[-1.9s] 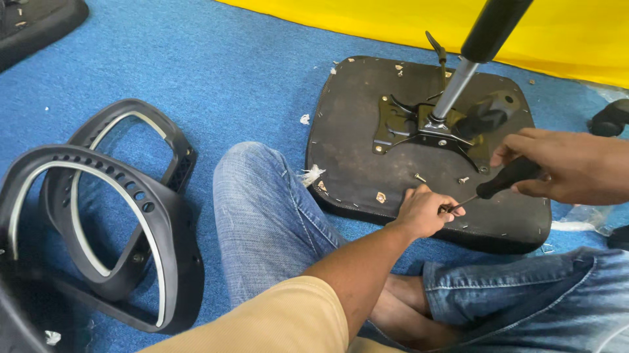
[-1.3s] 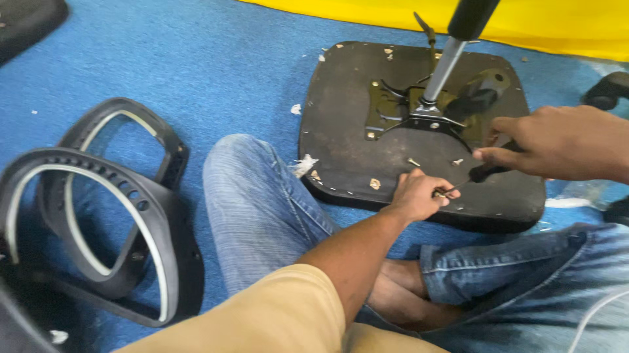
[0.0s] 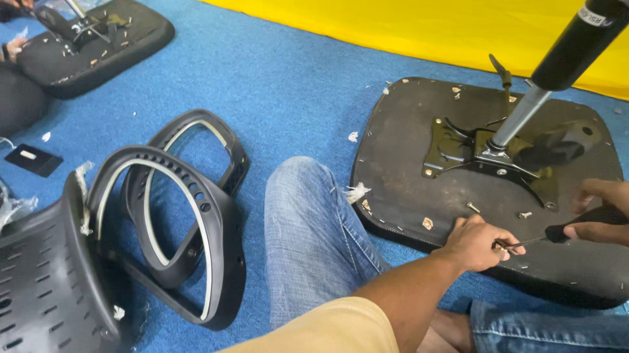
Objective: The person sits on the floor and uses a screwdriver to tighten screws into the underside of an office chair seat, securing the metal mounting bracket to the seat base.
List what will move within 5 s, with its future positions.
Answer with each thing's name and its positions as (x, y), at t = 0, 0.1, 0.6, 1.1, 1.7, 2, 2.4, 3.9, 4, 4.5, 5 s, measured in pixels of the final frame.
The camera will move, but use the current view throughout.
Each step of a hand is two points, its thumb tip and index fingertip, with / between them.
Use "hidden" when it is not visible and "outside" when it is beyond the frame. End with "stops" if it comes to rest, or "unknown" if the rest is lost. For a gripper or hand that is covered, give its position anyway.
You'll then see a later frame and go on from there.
black-handled screwdriver: (560, 232) (562, 232) (563, 229) (559, 226) (562, 225) (571, 228) (569, 228) (568, 227) (566, 226) (564, 235) (586, 225)
right hand: (575, 236)/(583, 213) (575, 233)/(583, 211) (572, 218)/(584, 204) (571, 216)/(589, 197) (567, 211)/(602, 203) (590, 240)/(591, 190) (578, 215)/(602, 200) (563, 223)/(586, 180) (583, 242)/(578, 186) (581, 244)/(571, 205) (614, 241)/(608, 198)

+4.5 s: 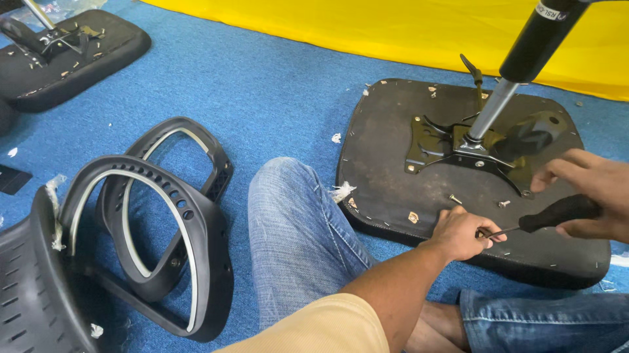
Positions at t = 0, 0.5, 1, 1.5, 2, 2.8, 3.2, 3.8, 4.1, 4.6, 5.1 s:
black-handled screwdriver: (536, 222) (554, 210) (548, 199) (534, 198) (542, 211) (536, 208) (540, 205) (549, 211) (544, 201) (549, 206) (544, 209)
small metal screw: (483, 235) (489, 230) (490, 226) (491, 228) (492, 231) (485, 226) (489, 230) stops
left hand: (493, 246)/(502, 239) (499, 240)/(507, 231) (496, 240)/(502, 226) (498, 240)/(505, 228) (497, 240)/(504, 229) (493, 236)/(501, 225) (497, 240)/(503, 229) stops
right hand: (551, 229)/(540, 192) (578, 223)/(572, 184) (566, 206)/(564, 164) (550, 205)/(547, 169) (561, 216)/(558, 180) (546, 211)/(542, 172) (543, 205)/(561, 169) (559, 217)/(555, 170) (548, 192)/(580, 174) (547, 192)/(583, 181) (546, 205)/(571, 174)

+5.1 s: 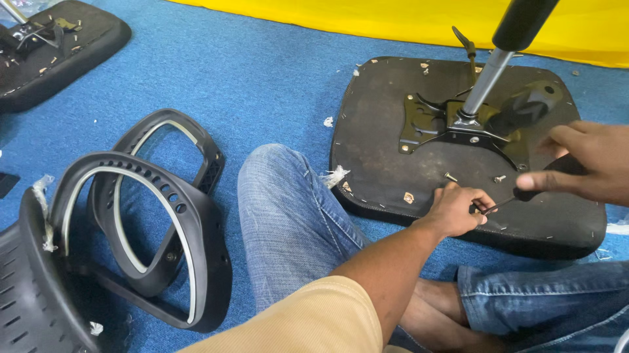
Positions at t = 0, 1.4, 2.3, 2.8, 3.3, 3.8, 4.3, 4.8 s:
black-handled screwdriver: (528, 190) (533, 181) (535, 186) (532, 183) (526, 188) (523, 176) (530, 187) (524, 189)
left hand: (486, 220)/(492, 208) (487, 217)/(492, 206) (486, 217)/(492, 204) (486, 219)/(491, 205) (486, 217)/(491, 205) (481, 224)/(489, 207) (477, 221)/(489, 203) (446, 183)/(456, 171)
right hand: (529, 186)/(553, 154) (533, 165)/(570, 151) (541, 162)/(587, 149) (529, 155)/(592, 166) (532, 189)/(526, 173) (524, 150)/(566, 167) (517, 176)/(569, 190) (521, 196)/(548, 181)

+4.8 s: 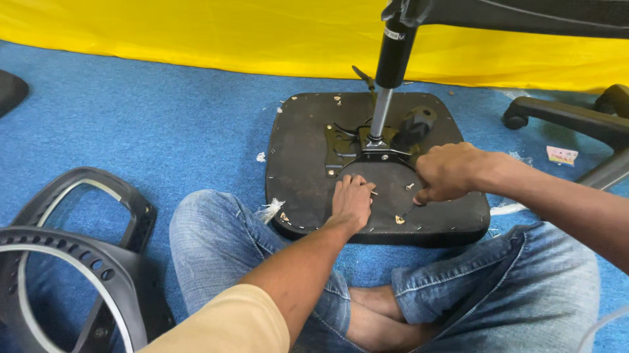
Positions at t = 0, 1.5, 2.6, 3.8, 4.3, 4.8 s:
black-handled screwdriver: (420, 198) (413, 201) (299, 185) (273, 193) (266, 198) (253, 199)
small metal screw: (372, 192) hidden (258, 220) (265, 217) stops
left hand: (369, 198)/(375, 187) (339, 203)/(336, 202) (265, 223)/(264, 216) (269, 225)/(264, 219) stops
right hand: (417, 204)/(435, 189) (416, 200)/(442, 194) (307, 192)/(315, 170) (289, 197)/(278, 180) (279, 199)/(270, 185) (262, 200)/(255, 189)

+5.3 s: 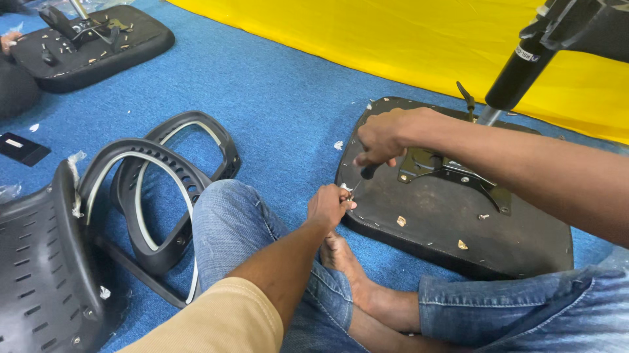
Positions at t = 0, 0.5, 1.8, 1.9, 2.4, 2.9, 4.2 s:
right hand: (362, 170)/(390, 163) (374, 163)/(371, 149) (350, 161)/(366, 149) (348, 163)/(369, 144) (351, 160)/(369, 144) (357, 160)/(385, 148) (354, 175)/(361, 143)

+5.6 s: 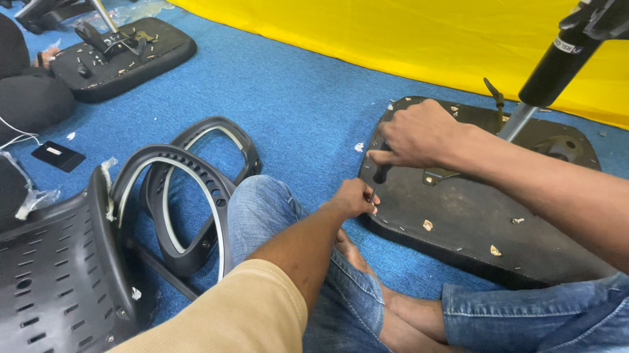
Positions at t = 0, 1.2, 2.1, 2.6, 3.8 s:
right hand: (373, 158)/(405, 142) (375, 158)/(397, 139) (377, 160)/(419, 155) (370, 158)/(395, 146) (389, 185)/(381, 145)

